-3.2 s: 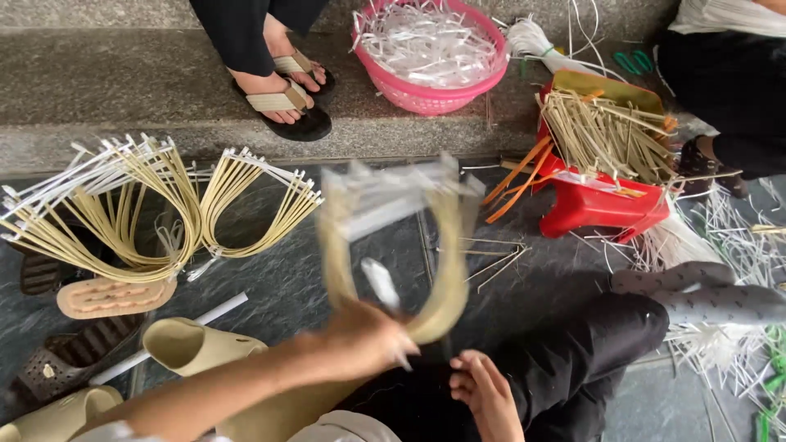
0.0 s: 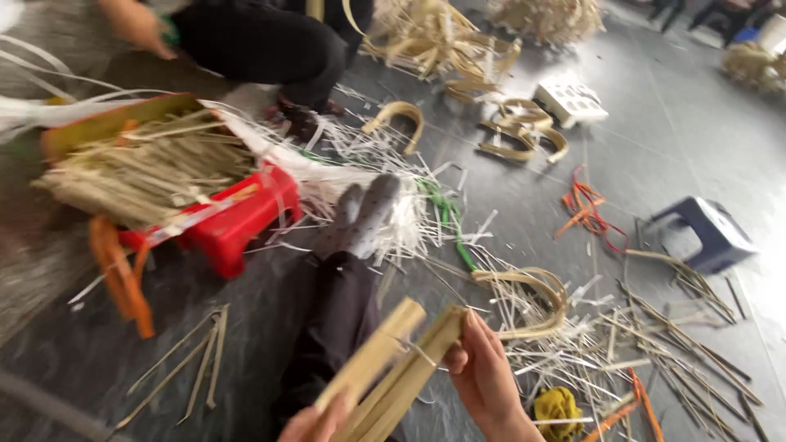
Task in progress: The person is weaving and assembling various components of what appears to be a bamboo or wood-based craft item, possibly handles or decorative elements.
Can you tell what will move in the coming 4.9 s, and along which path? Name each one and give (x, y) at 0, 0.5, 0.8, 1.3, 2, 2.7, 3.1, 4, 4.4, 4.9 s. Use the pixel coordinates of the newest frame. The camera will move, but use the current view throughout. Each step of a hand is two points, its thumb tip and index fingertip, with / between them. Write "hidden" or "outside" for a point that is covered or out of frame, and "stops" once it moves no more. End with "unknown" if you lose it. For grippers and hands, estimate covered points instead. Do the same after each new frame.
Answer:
bunch of plain curved bamboo strips: (387, 381) outside outside outside outside outside outside outside outside outside
short white tie: (415, 349) (321, 393) (356, 341) hidden hidden hidden hidden hidden hidden hidden
right hand: (472, 320)/(456, 323) (353, 393)/(348, 396) (375, 305)/(368, 306) (521, 369)/(524, 367) outside/(317, 435) outside outside (461, 440)/(480, 410) outside outside

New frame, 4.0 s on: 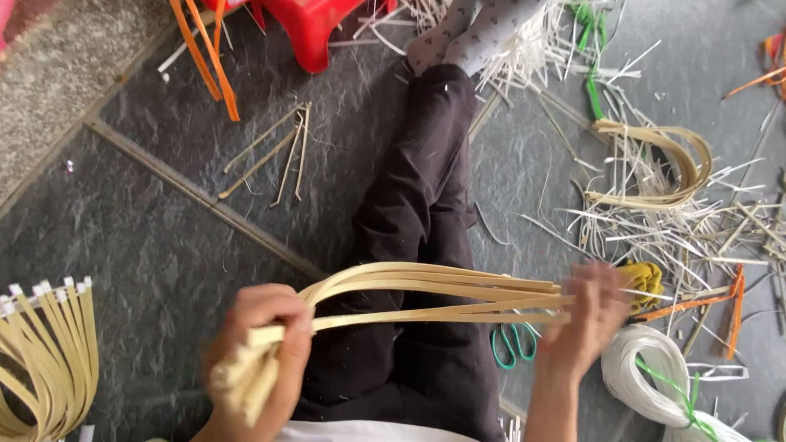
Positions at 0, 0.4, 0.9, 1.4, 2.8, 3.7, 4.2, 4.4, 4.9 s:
bunch of plain curved bamboo strips: (381, 295) (403, 288) (395, 284) (389, 286) (383, 294) (396, 303) (394, 274) (395, 289) (387, 320)
left hand: (302, 312)/(296, 305) (374, 342)/(369, 339) (366, 344)/(349, 303) (338, 334)/(286, 266) (329, 305)/(255, 228) (312, 300)/(317, 287) (298, 303)/(293, 294) (302, 298)/(301, 286) (311, 301)/(312, 294)
right hand: (579, 285)/(609, 267) (478, 295)/(480, 283) (470, 311)/(478, 294) (484, 322)/(481, 298) (462, 310)/(460, 296) (673, 352)/(664, 342) unknown

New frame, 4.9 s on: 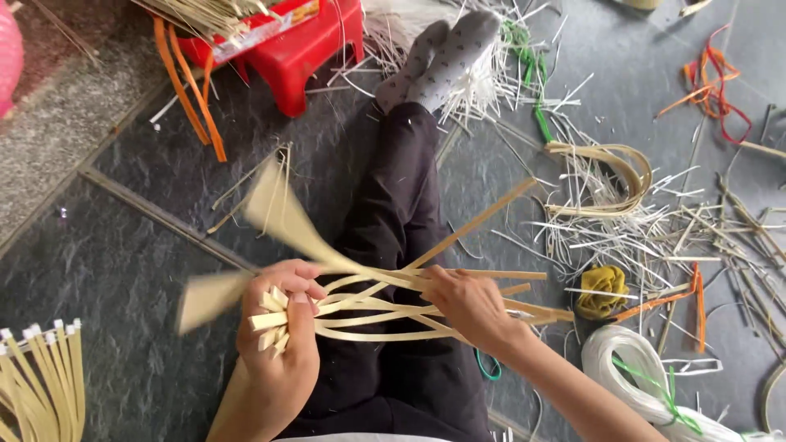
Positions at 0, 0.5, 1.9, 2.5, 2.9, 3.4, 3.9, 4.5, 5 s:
bunch of plain curved bamboo strips: (375, 304) (370, 305) (400, 286) (404, 275) (432, 280) (436, 274) (439, 264) (228, 273) (229, 304)
left hand: (306, 295)/(305, 287) (324, 299)/(326, 293) (335, 287)/(294, 259) (377, 252)/(380, 249) (404, 250)/(384, 225) (408, 171)/(376, 122) (347, 206)/(348, 185) (36, 204)/(49, 210) unknown
right hand: (427, 296)/(433, 284) (424, 308)/(432, 291) (455, 285)/(465, 297) (477, 284)/(474, 290) (513, 285)/(509, 293) (519, 284)/(520, 271) (539, 261)/(543, 263) (580, 266)/(570, 271) (523, 240)/(517, 237)

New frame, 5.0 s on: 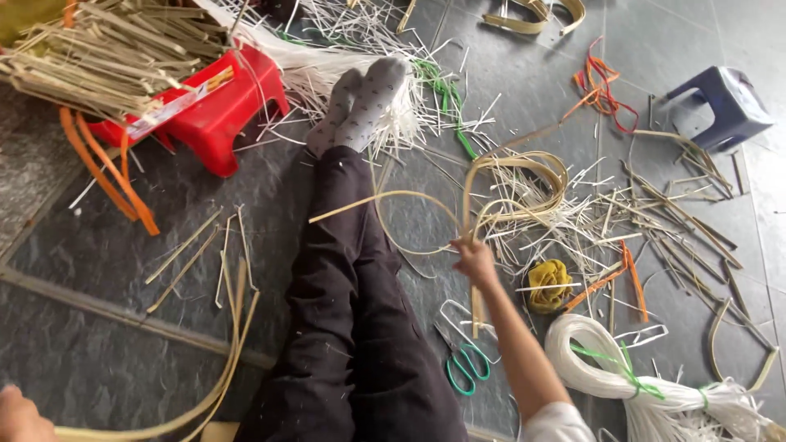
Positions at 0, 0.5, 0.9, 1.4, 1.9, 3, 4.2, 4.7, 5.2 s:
yellow cloth: (548, 286) (548, 286) (548, 286) (548, 286) (548, 286) (548, 286) (532, 283) (568, 264) (564, 276)
single bamboo strip: hidden hidden hidden hidden hidden hidden (332, 312) (299, 309) (299, 309)
single bamboo strip: hidden hidden hidden hidden hidden hidden (386, 304) (333, 384) (333, 384)
right hand: (460, 244)/(454, 242) (444, 249)/(445, 240) (443, 255)/(443, 249) (442, 258)/(442, 251) (483, 220)/(485, 217) (364, 377)/(342, 369) (539, 262)/(549, 258) (611, 263)/(611, 258) (661, 269)/(660, 250)

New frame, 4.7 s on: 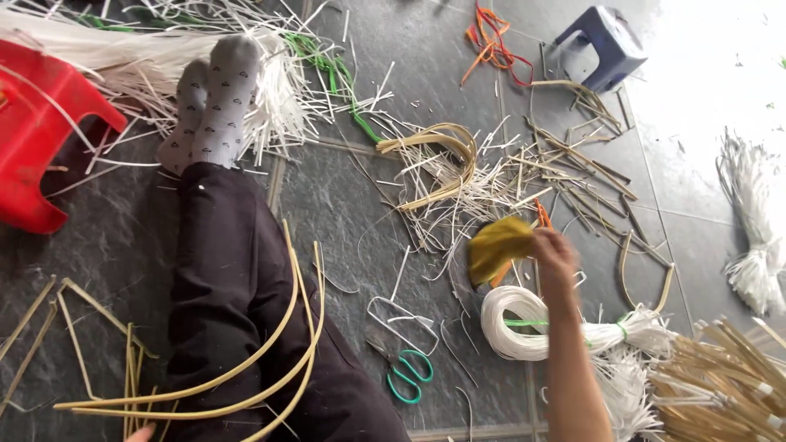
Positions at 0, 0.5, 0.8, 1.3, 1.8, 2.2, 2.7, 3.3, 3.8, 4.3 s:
yellow cloth: (500, 249) (501, 265) (599, 226) (294, 405) (311, 339) (268, 436) (335, 254) (265, 314) (258, 333) (476, 182)
single bamboo strip: hidden (395, 427) (292, 440) (267, 285) (379, 207) (312, 200) (346, 220) (274, 271) (256, 282) outside
right hand: (537, 240)/(536, 234) (583, 247)/(580, 229) (633, 214)/(621, 206) (299, 364)/(265, 369) (290, 306)/(276, 301) (253, 406)/(229, 399) (316, 250)/(313, 249) (260, 297)/(248, 309) (233, 309)/(227, 310) (490, 151)/(494, 147)

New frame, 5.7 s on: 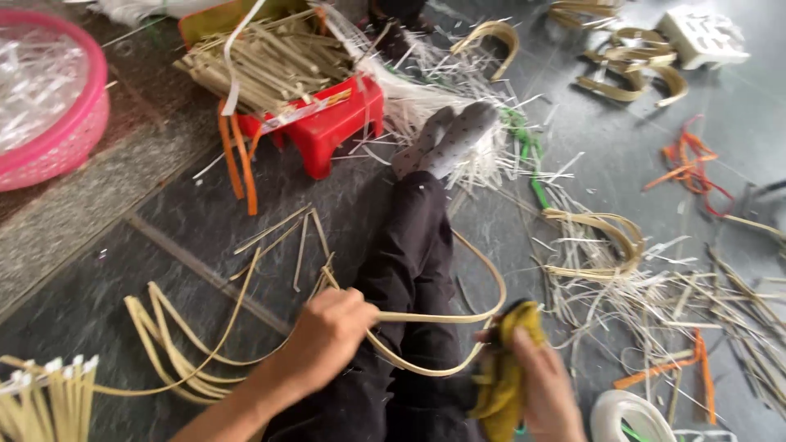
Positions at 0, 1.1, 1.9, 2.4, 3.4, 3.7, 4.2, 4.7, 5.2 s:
yellow cloth: (506, 368) (443, 367) (425, 369) (500, 281) (575, 258) (570, 296) (562, 336) (445, 401) (434, 361)
single bamboo strip: (461, 318) (608, 241) (572, 222) (529, 267) (257, 401) (164, 404) (133, 413) stops
single bamboo strip: (415, 368) (415, 368) (415, 368) (415, 368) (415, 368) (415, 368) (391, 366) (482, 262) (524, 285)
left hand: (367, 313)/(368, 318) (429, 362)/(416, 380) (409, 369)/(395, 394) (359, 413)/(376, 390) (77, 402)/(142, 426) (115, 405)/(148, 386) (324, 283)/(330, 294) (349, 310)/(354, 297) (388, 353)/(392, 336)
right hand: (523, 331)/(503, 323) (448, 331)/(433, 330) (431, 327)/(416, 328) (510, 250)/(499, 251) (601, 225)/(601, 227) (600, 261)/(596, 254) (600, 294)/(579, 290) (463, 355)/(423, 339) (447, 319)/(434, 323)

